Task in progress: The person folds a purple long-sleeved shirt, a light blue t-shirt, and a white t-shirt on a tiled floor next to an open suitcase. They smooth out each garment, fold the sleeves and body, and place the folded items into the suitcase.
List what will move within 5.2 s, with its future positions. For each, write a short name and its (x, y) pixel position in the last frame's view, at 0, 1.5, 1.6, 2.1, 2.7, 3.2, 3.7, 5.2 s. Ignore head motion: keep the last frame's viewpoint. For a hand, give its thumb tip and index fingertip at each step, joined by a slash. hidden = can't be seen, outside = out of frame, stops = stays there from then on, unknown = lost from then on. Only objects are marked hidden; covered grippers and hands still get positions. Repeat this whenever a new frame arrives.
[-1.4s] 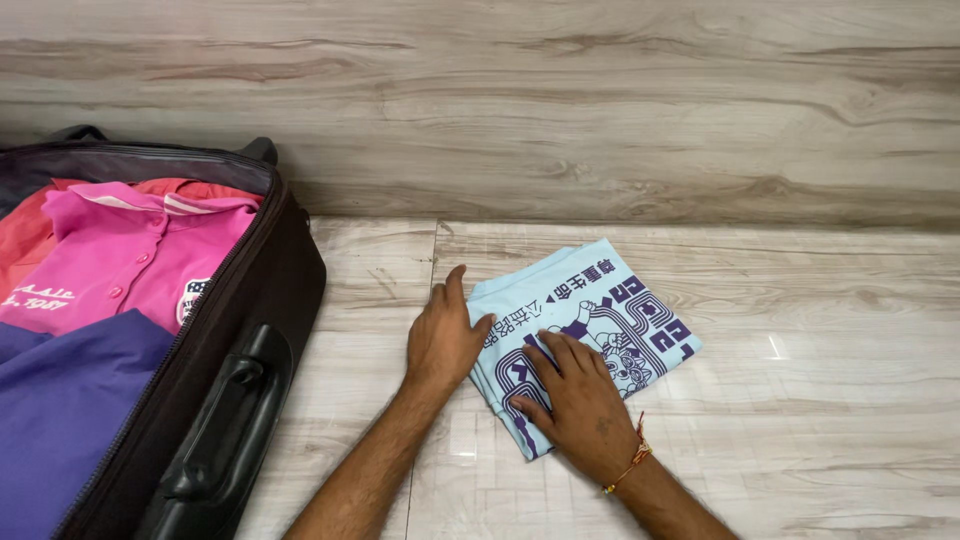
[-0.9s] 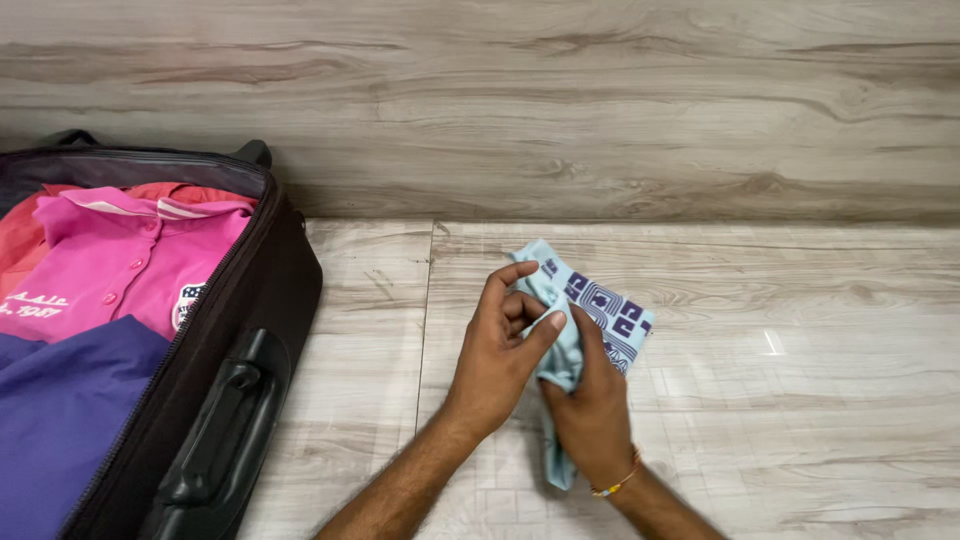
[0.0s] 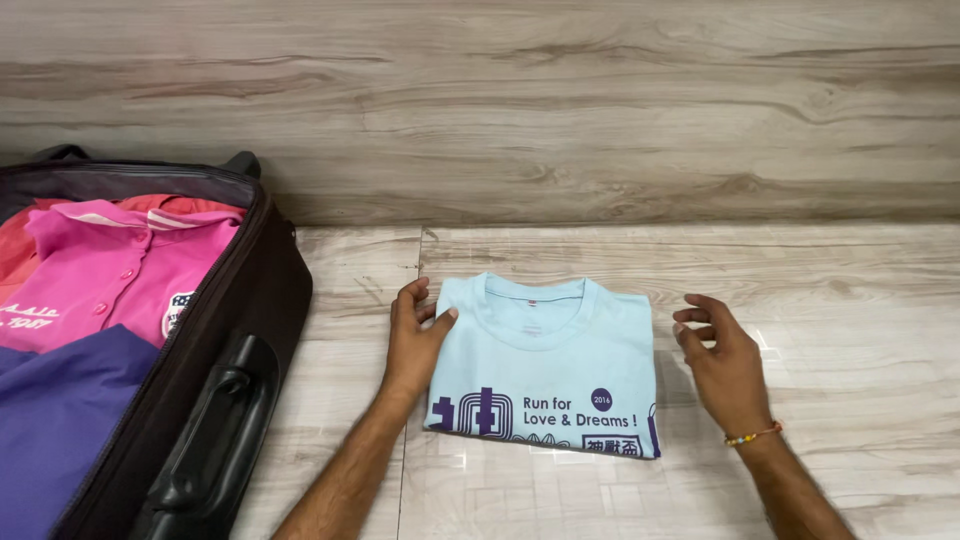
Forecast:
light blue printed t-shirt: (543, 364) (556, 374) (553, 375) (553, 374) (553, 369) (544, 377) (558, 380) (554, 379)
left hand: (457, 313)/(428, 277) (605, 291)/(596, 287) (600, 289)/(593, 288) (593, 287)/(586, 286) (600, 377)/(582, 320) (457, 300)/(454, 280) (462, 291)/(448, 302) (481, 357)/(448, 338)
right hand: (674, 332)/(682, 304) (644, 304)/(643, 302) (648, 302)/(646, 306) (657, 293)/(656, 290) (586, 359)/(598, 309) (540, 321)/(556, 293) (490, 287)/(494, 288) (620, 368)/(664, 352)

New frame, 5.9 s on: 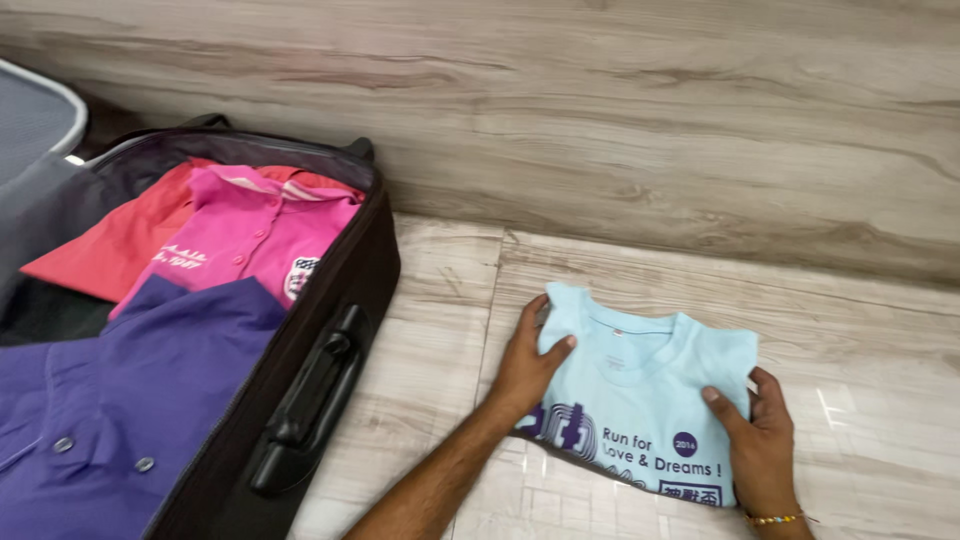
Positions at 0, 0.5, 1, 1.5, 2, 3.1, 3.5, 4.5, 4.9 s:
light blue printed t-shirt: (638, 397) (657, 269) (352, 176) (195, 221) (191, 235) (197, 232) (200, 209) stops
left hand: (571, 336)/(548, 293) (543, 180)/(533, 132) (98, 95)/(96, 29) (2, 151)/(10, 112) (122, 188)/(114, 137) (174, 193)/(180, 164) (477, 286)/(478, 268) (742, 473)/(746, 429) (754, 479)/(752, 443)
right hand: (707, 392)/(727, 366) (703, 280)/(742, 240) (398, 157)/(447, 76) (197, 210)/(226, 106) (118, 285)/(133, 190) (207, 268)/(212, 209) (436, 336)/(443, 303) outside/(838, 491) outside

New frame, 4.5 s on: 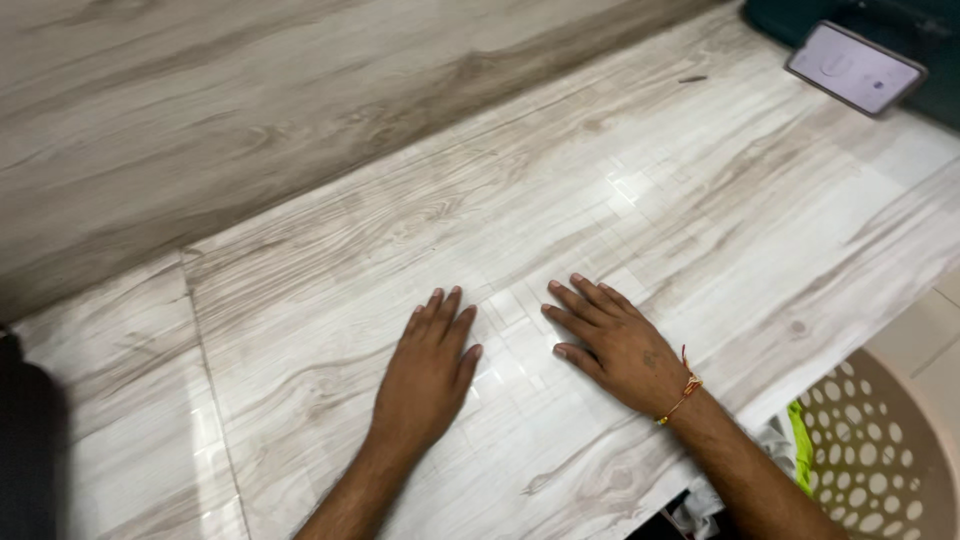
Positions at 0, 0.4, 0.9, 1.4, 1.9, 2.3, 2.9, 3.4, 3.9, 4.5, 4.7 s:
white t-shirt with blue collar: (765, 457) (765, 457) (735, 427) (739, 424) outside (445, 420) (361, 421) (354, 416) (309, 424) (262, 191) (205, 180)
left hand: (478, 349)/(467, 310) (486, 348)/(477, 317) (490, 377)/(486, 334) (492, 376)/(487, 336) (542, 420)/(542, 373) (407, 385)/(422, 358) (316, 371)/(288, 322) (285, 452)/(219, 418) (365, 338)/(357, 272) (29, 70)/(29, 46) outside
right hand: (557, 353)/(549, 307) (751, 364)/(747, 328) (754, 401)/(793, 398) (764, 385)/(757, 385) outside (300, 159)/(304, 17) (452, 345)/(471, 304) (394, 311)/(390, 254) (381, 325)/(376, 303) (422, 152)/(416, 117) (406, 224)/(380, 171)

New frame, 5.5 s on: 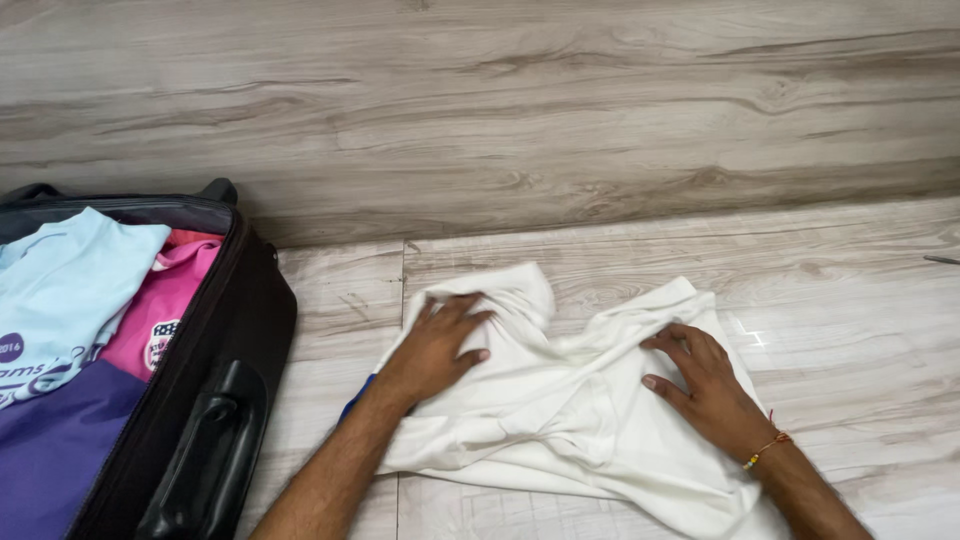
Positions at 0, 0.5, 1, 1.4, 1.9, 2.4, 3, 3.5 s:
white t-shirt with blue collar: (570, 397) (560, 335) (560, 384) (570, 405) (573, 408) (559, 396) (538, 340) (556, 339)
left hand: (488, 346)/(490, 313) (467, 324)/(456, 277) (470, 336)/(451, 289) (499, 395)/(462, 337) (458, 315)/(429, 282) (454, 297)/(425, 267) (430, 303)/(421, 271) (425, 408)/(416, 395)
right hand: (647, 377)/(648, 348) (563, 361)/(567, 324) (541, 411)/(536, 385) (672, 386)/(693, 334) (644, 334)/(663, 290) (622, 295)/(646, 283) (624, 295)/(646, 260) (644, 338)/(661, 297)

